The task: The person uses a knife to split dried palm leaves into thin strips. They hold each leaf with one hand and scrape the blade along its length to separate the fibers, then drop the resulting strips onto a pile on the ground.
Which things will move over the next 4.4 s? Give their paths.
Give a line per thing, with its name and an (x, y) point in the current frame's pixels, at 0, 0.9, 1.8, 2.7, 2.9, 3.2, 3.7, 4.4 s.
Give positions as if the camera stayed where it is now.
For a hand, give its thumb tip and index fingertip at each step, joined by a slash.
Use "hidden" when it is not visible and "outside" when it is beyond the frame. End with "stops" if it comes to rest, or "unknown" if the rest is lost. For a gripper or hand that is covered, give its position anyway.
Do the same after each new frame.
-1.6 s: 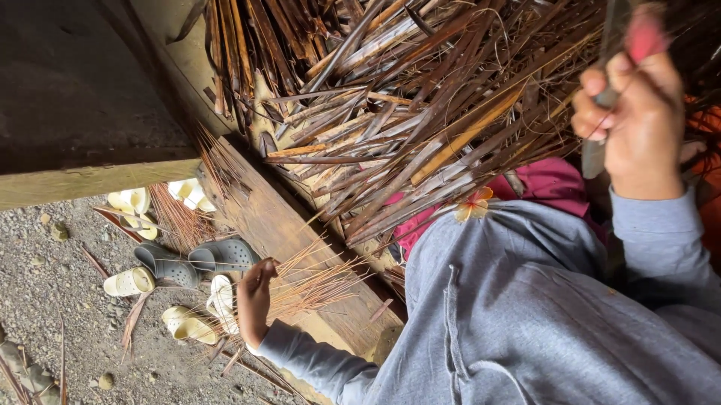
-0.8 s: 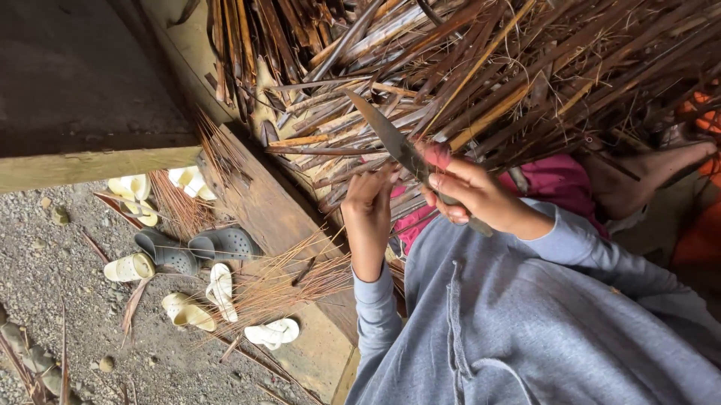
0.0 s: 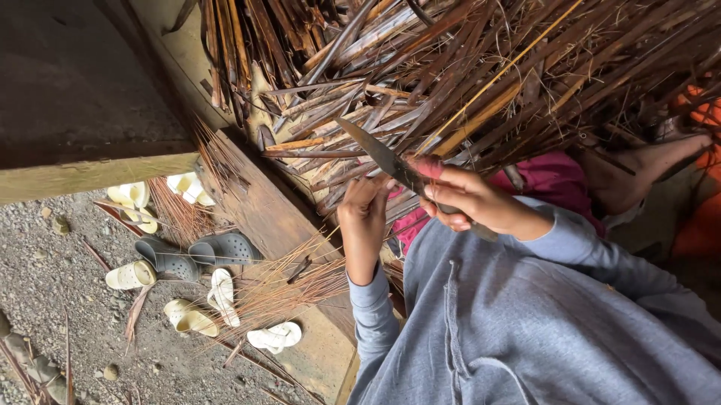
knife with a dark handle: (412, 178) (513, 92) (677, 60) (435, 143) (435, 146) (441, 152) (431, 162) (467, 114)
thin palm leaf midrib: (456, 118) (423, 132) (385, 186) (385, 181) (406, 180) (421, 169) (426, 178) (425, 168)
left hand: (389, 186)/(391, 183) (307, 230)/(310, 219) (225, 260)/(227, 252) (287, 238)/(306, 224) (365, 203)/(385, 184) (417, 182)/(409, 160) (427, 183)/(439, 190) (428, 174)/(437, 177)
right hand: (433, 191)/(409, 163) (522, 106)/(507, 65) (706, 15)/(690, 38) (444, 156)/(426, 131) (447, 159)/(425, 135) (450, 166)/(422, 145) (461, 179)/(434, 142) (482, 141)/(464, 122)

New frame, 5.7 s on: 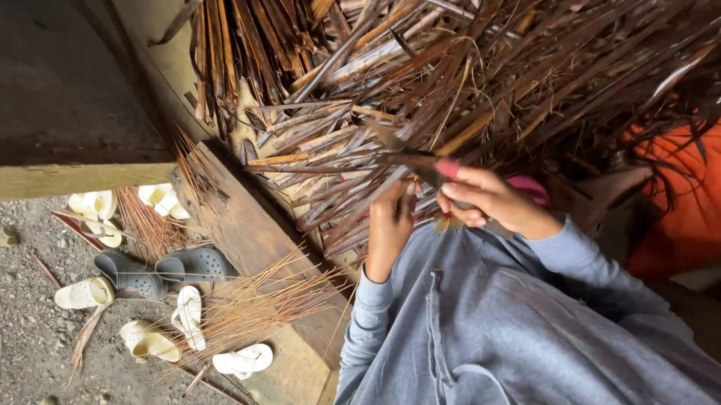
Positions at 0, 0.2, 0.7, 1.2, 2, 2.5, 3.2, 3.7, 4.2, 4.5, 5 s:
knife with a dark handle: (434, 174) (431, 167) (498, 108) (428, 170) (501, 102) (458, 148) (547, 114) (473, 107) (466, 134) (464, 138) (442, 155)
thin palm leaf midrib: (408, 191) (406, 192) (405, 190) (404, 181) (381, 185) (361, 226) (264, 289) hidden hidden hidden hidden
left hand: (412, 186)/(421, 189) (408, 191)/(415, 194) (400, 203)/(410, 188) (397, 195)/(403, 182) (373, 204)/(385, 191) (368, 229)/(376, 214) (276, 286)/(275, 289) (289, 119)/(291, 118) (325, 33)/(300, 24) (319, 50)/(319, 41) (334, 139)/(348, 140)
right hand: (448, 186)/(430, 163) (449, 186)/(430, 163) (506, 117)/(496, 112) (442, 185)/(429, 145) (510, 126)/(505, 91) (465, 162)/(457, 132) (541, 75)/(550, 86) (470, 127)/(486, 80) (460, 158)/(471, 116) (462, 159)/(464, 124) (456, 181)/(447, 151)

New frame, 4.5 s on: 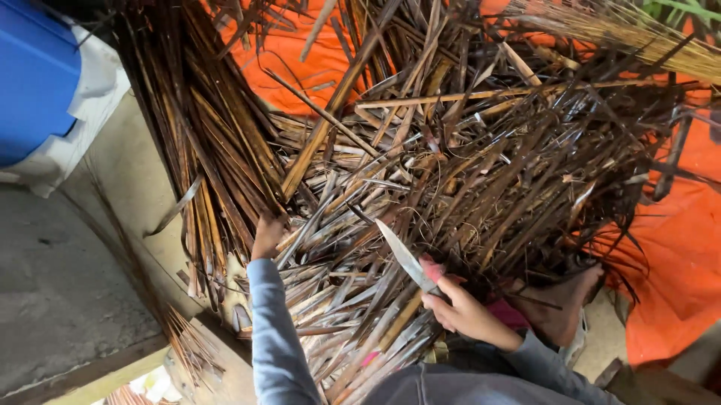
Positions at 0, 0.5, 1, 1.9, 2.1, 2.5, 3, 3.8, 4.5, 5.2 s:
knife with a dark handle: (421, 277) (405, 300) (404, 350) (391, 349) (396, 335) (420, 302) (403, 337) (391, 348) (390, 356) (441, 277)
long brown dried palm leaf: (214, 141) (251, 191) (460, 248) (457, 230) (449, 225) (435, 256) (429, 253) (432, 247) (445, 261) (420, 288)
left hand: (283, 214)/(282, 205) (306, 300)/(319, 297) (383, 348)/(388, 366) (387, 370)/(384, 365) (384, 368)/(381, 360) (370, 387)/outside (371, 380)/outside (370, 372)/(368, 359) (362, 385)/(363, 366) outside
right hand: (424, 298)/(419, 263) (423, 323)/(409, 295) (420, 367)/(394, 332) (414, 365)/(392, 342) (414, 350)/(397, 327) (427, 323)/(415, 302) (418, 353)/(397, 330) (405, 359)/(387, 345) (403, 364)/(385, 344) (445, 291)/(447, 279)

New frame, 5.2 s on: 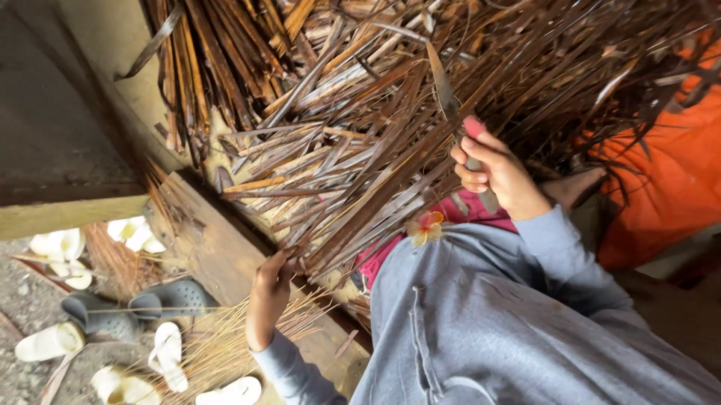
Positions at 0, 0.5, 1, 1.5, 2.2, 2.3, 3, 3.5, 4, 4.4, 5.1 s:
knife with a dark handle: (460, 129) (431, 155) (388, 192) (388, 187) (498, 93) (552, 75) (434, 152) (430, 151) (397, 200) (449, 145) (396, 193)
long brown dried palm leaf: (434, 141) (448, 130) (423, 154) (406, 157) (422, 143) (398, 158) (440, 135) (430, 154) (416, 152) (432, 157) (431, 137)
left hand: (293, 263)/(296, 248) (344, 220)/(351, 217) (300, 257)/(305, 259) (303, 251)/(311, 241) (236, 279)/(240, 268) (215, 281)/(220, 275) (364, 183)/(371, 171) (373, 217)/(377, 191) (388, 205)/(391, 214) (366, 226)/(370, 216) (368, 217)/(363, 197)
right hand: (460, 144)/(465, 133) (433, 178)/(423, 160) (403, 209)/(393, 199) (402, 207)/(389, 188) (496, 116)/(497, 77) (549, 91)/(565, 59) (460, 175)/(447, 129) (445, 169)/(426, 136) (416, 213)/(390, 189) (463, 168)/(441, 130) (411, 207)/(387, 176)

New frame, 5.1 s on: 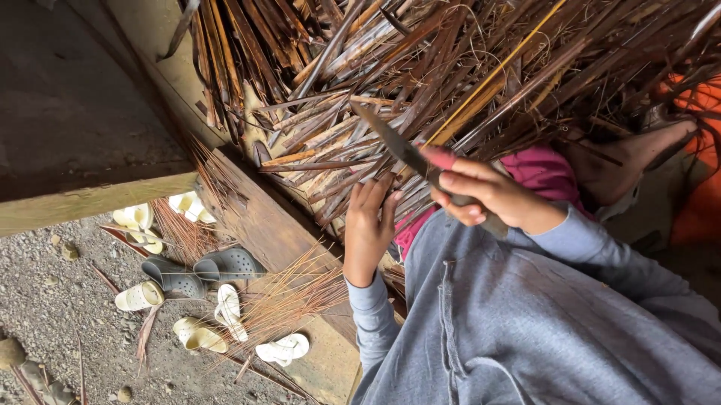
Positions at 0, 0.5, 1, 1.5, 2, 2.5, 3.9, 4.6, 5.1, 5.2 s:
knife with a dark handle: (428, 169) (519, 91) (457, 141) (457, 143) (573, 80) (448, 146) (538, 91) (433, 166) (476, 121) (499, 110)
long brown dried palm leaf: (467, 104) (461, 107) (474, 104) (467, 115) (476, 118) (465, 113) (468, 134) (462, 123) (463, 128) (464, 131)
left hand: (397, 195)/(392, 173) (349, 223)/(347, 210) (414, 174)/(419, 179) (399, 190)/(405, 196) (361, 208)/(367, 209) (388, 196)/(390, 192) (353, 227)/(363, 227) (390, 205)/(400, 205) (378, 212)/(382, 213) (368, 216)/(374, 214)
right hand: (444, 184)/(418, 150) (527, 104)/(508, 55) (472, 170)/(455, 127) (476, 165)/(453, 126) (568, 77)/(573, 7) (465, 169)/(438, 129) (545, 99)/(538, 44) (453, 184)/(426, 149) (496, 146)/(466, 96) (515, 128)/(486, 75)

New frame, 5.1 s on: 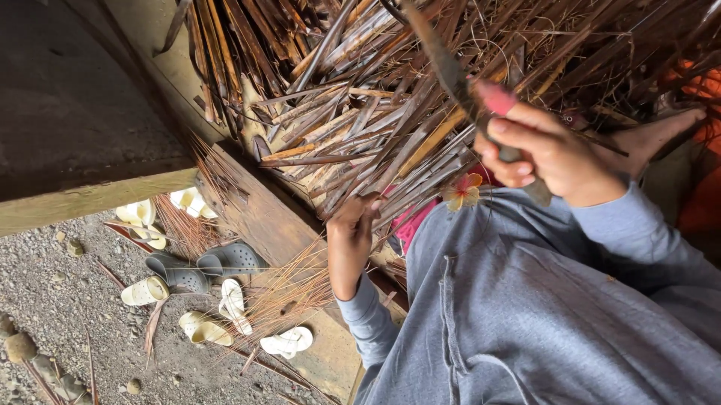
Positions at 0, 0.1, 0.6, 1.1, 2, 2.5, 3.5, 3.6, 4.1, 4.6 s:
knife with a dark handle: (475, 110) (499, 99) (509, 96) (664, 41) (456, 117) (629, 22) (594, 31) (654, 8) (558, 29) (424, 138)
long brown dried palm leaf: (462, 118) (463, 122) (474, 108) (477, 107) (455, 112) (455, 106) (425, 140) (423, 141) (356, 176) (398, 170)
left hand: (376, 205)/(381, 206) (367, 209)/(373, 207) (386, 208)/(388, 187) (338, 211)/(346, 207) (369, 193)/(378, 197) (298, 215)/(307, 210) (298, 259)/(309, 259) (280, 270)/(290, 267) (243, 271)/(251, 261) (354, 195)/(367, 189)
right hand: (495, 136)/(465, 85) (516, 117)/(486, 63) (519, 110)/(500, 57) (695, 7)/(681, 22) (471, 133)/(445, 96) (624, 43)/outside (594, 41)/(567, 25) (653, 10)/outside (565, 57)/(543, 8) (442, 155)/(414, 125)

